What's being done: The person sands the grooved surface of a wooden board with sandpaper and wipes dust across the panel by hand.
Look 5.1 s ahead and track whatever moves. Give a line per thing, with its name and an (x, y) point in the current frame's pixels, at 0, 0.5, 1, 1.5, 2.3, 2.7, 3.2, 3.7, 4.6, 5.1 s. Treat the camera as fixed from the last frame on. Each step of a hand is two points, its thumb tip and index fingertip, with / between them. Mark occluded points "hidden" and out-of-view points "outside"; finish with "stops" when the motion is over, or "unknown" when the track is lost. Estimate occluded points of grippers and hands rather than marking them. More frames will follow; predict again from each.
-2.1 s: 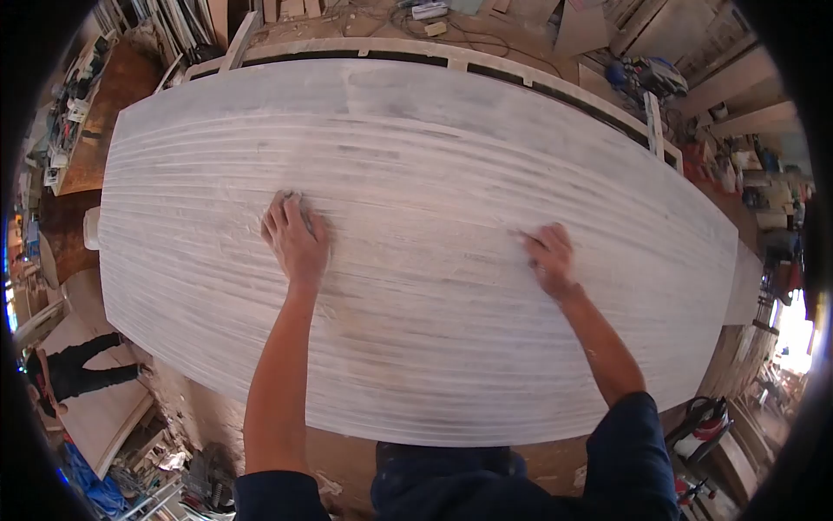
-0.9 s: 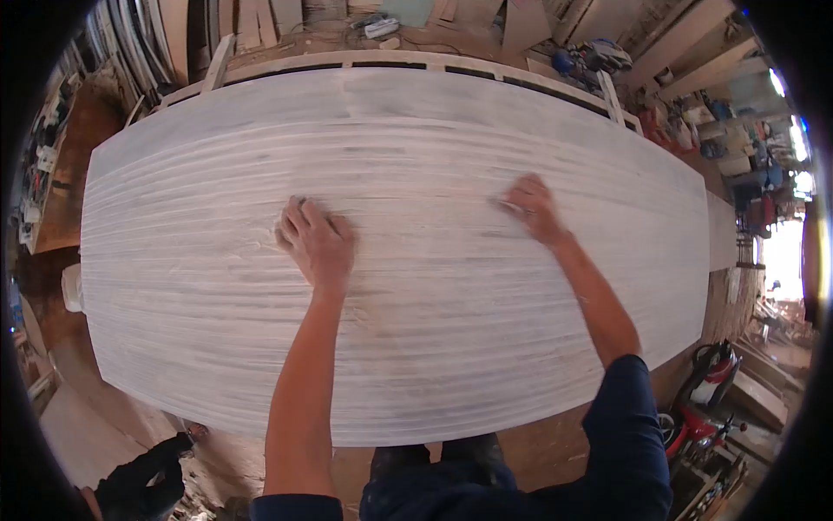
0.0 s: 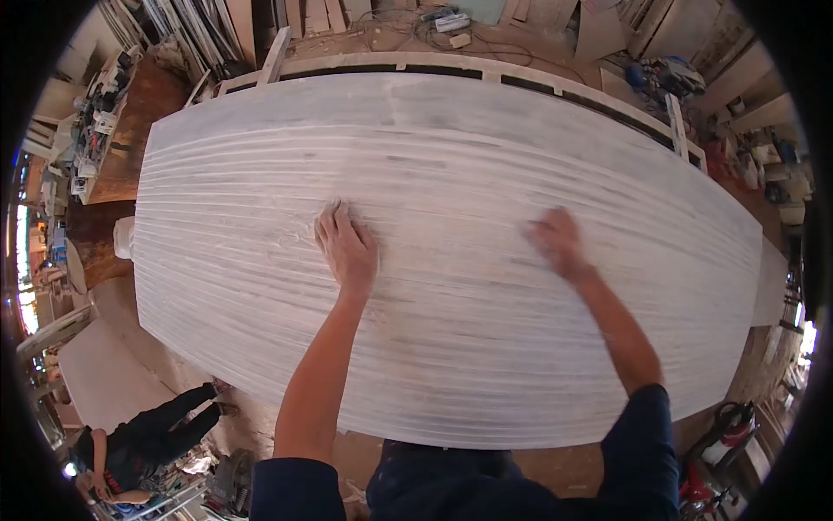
folded piece of sandpaper: (535, 229) (562, 234) (407, 205) (466, 220) (376, 194) (648, 268) (656, 269) (560, 239) (516, 234) (532, 240)
dusty grey wiping pad: (357, 224) (356, 224) (360, 226) (359, 226) (361, 224) (442, 243) (560, 264) (360, 228) (303, 173) (303, 174)
left hand: (355, 224)/(343, 204) (359, 224)/(349, 204) (361, 224)/(350, 205) (362, 223)/(350, 206) (361, 225)/(350, 207) (447, 250)/(445, 221) (567, 267)/(571, 246) (363, 226)/(366, 206) (312, 167)/(299, 145) (313, 168)/(299, 144)
right hand: (532, 237)/(526, 231) (554, 239)/(546, 234) (417, 222)/(418, 218) (472, 236)/(465, 223) (389, 213)/(385, 212) (635, 259)/(636, 259) (652, 262)/(654, 263) (564, 243)/(564, 234) (506, 235)/(501, 224) (518, 244)/(510, 229)

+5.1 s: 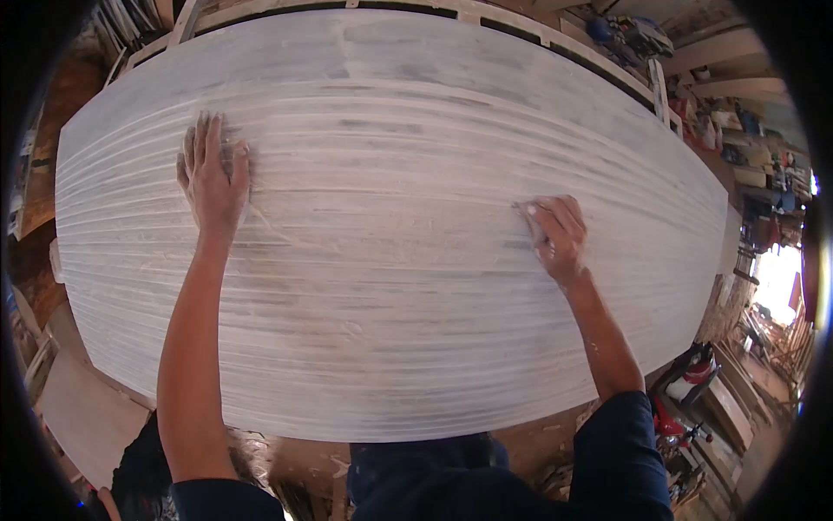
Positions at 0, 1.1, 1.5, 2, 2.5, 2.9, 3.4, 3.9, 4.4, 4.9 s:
folded piece of sandpaper: (531, 219) (444, 200) (536, 219) (551, 214) (394, 180) (638, 227) (636, 223) (572, 201) (238, 166) (462, 182)
dusty grey wiping pad: (226, 156) (230, 156) (232, 154) (229, 154) (225, 154) (399, 239) (546, 252) (329, 225) (152, 237) (146, 234)
right hand: (512, 223)/(504, 207) (447, 219)/(434, 206) (528, 224)/(520, 212) (539, 223)/(531, 210) (414, 197)/(405, 198) (628, 214)/(629, 211) (629, 212)/(628, 214) (569, 211)/(573, 193) (243, 184)/(233, 181) (463, 192)/(451, 176)

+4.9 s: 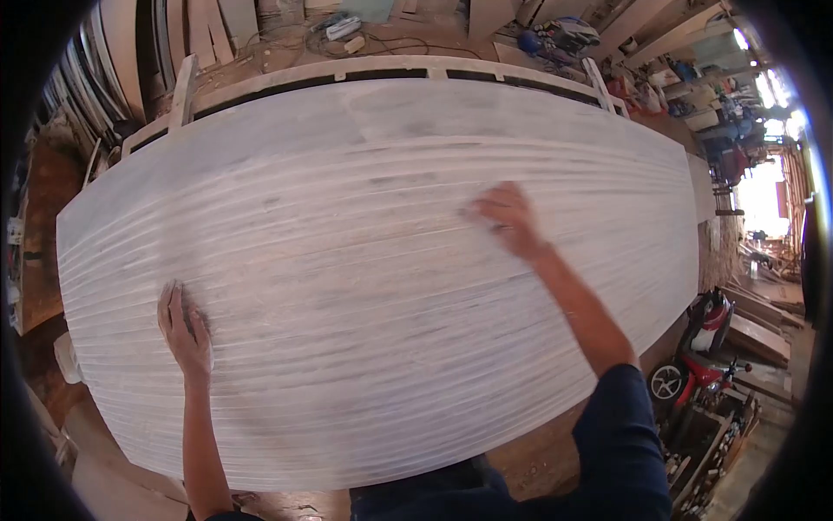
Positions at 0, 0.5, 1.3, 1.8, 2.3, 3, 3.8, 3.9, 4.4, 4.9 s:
folded piece of sandpaper: (474, 211) (327, 225) (276, 240) (248, 250) (88, 295) hidden hidden hidden (57, 306) hidden
dusty grey wiping pad: (189, 313) (200, 316) (191, 308) (190, 316) (79, 367) stops
left hand: (189, 307)/(179, 285) (198, 307)/(182, 283) (196, 307)/(179, 283) (194, 310)/(177, 287) (78, 356)/(71, 355) (76, 354)/(84, 363) stops
right hand: (476, 219)/(466, 209) (355, 233)/(351, 231) (464, 222)/(452, 215) (263, 255)/(245, 249) (93, 298)/(86, 295) (67, 306)/(66, 304) (66, 304)/(65, 301) (66, 304)/(66, 300) (61, 306)/(62, 302) (70, 304)/(69, 302)

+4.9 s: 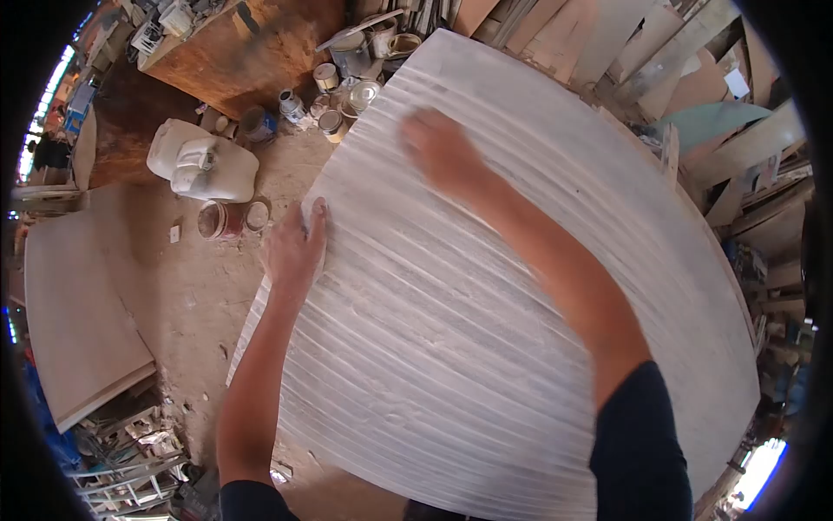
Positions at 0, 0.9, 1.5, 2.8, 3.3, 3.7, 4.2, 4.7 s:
folded piece of sandpaper: hidden hidden (609, 268) hidden hidden (670, 331) (696, 360) (711, 379)
dusty grey wiping pad: (308, 219) hidden hidden (355, 172) (353, 168) (395, 211) (600, 309) (664, 363)
left hand: (321, 204)/(302, 225) (417, 184)/(395, 143) (438, 155)/(384, 132) (372, 160)/(352, 130) (371, 158)/(348, 127) (415, 202)/(384, 165) (609, 301)/(609, 273) (666, 365)/(675, 345)
right hand: (414, 142)/(415, 140) (467, 176)/(470, 167) (601, 265)/(609, 258) (459, 168)/(457, 159) (572, 245)/(571, 237) (655, 319)/(660, 317) (651, 313)/(649, 305) (706, 376)/(713, 376)

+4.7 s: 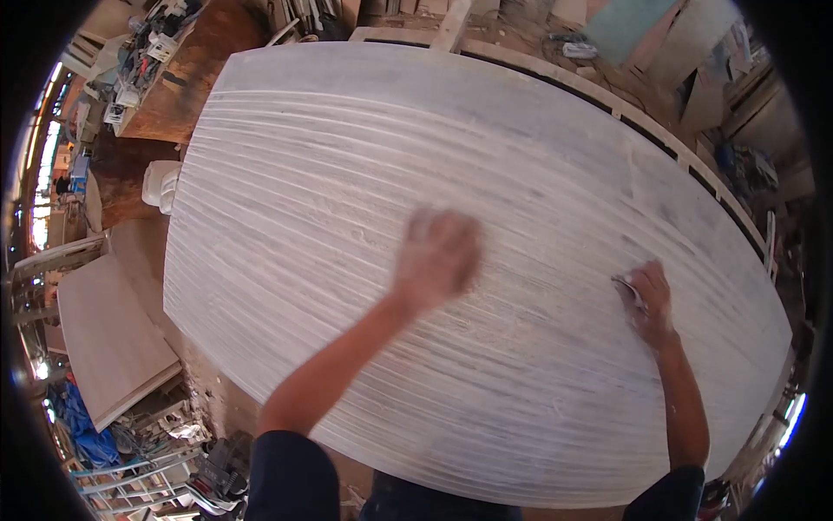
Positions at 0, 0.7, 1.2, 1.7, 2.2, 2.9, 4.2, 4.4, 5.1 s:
folded piece of sandpaper: (629, 289) (241, 142) (516, 217) (728, 353) (675, 318) hidden (703, 329) (734, 354) (738, 353)
dusty grey wiping pad: (458, 253) (244, 179) (331, 211) (698, 362) (546, 292) (444, 247) (667, 346) (668, 340) (672, 338)
left hand: (470, 256)/(474, 223) (246, 167)/(234, 146) (336, 199)/(331, 176) (700, 360)/(706, 340) (554, 283)/(562, 262) (450, 237)/(445, 209) (671, 336)/(680, 320) stops
right hand: (620, 285)/(629, 283) (252, 148)/(249, 144) (519, 238)/(512, 234) (725, 347)/(731, 349) (674, 319)/(678, 315) (592, 271)/(587, 266) (704, 333)/(703, 333) (729, 352)/(730, 349) (734, 356)/(736, 353)

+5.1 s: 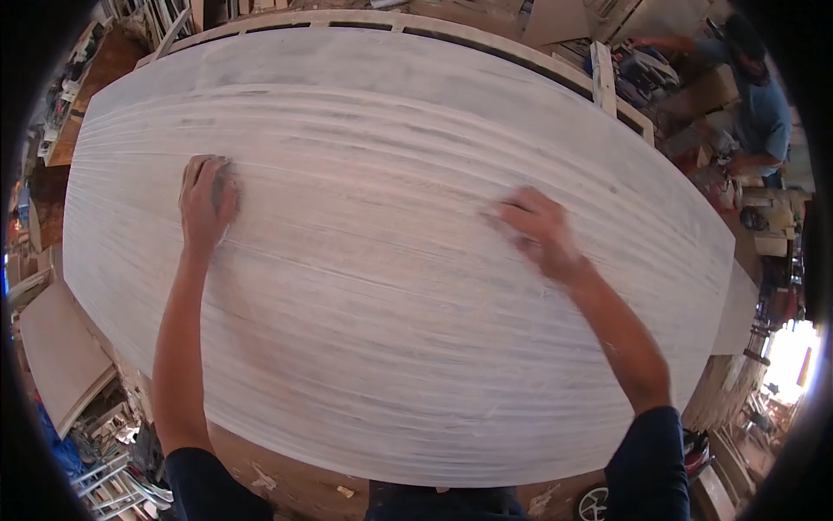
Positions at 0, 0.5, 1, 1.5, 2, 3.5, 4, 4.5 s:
folded piece of sandpaper: (501, 216) (547, 233) (551, 235) (534, 229) (207, 160) (446, 202) (493, 218) (275, 165)
dusty grey wiping pad: (219, 186) (210, 184) (210, 182) (212, 182) (194, 173) (209, 187) stops
left hand: (225, 178)/(222, 159) (216, 173)/(211, 158) (216, 175)/(211, 158) (215, 176)/(208, 160) (195, 175)/(184, 155) (214, 170)/(214, 160) (213, 172)/(211, 159) (206, 179)/(210, 164)
right hand: (498, 226)/(486, 215) (534, 236)/(531, 234) (535, 240)/(527, 229) (510, 225)/(516, 219) (221, 163)/(216, 154) (444, 207)/(446, 200) (467, 211)/(471, 208) (287, 176)/(282, 170)

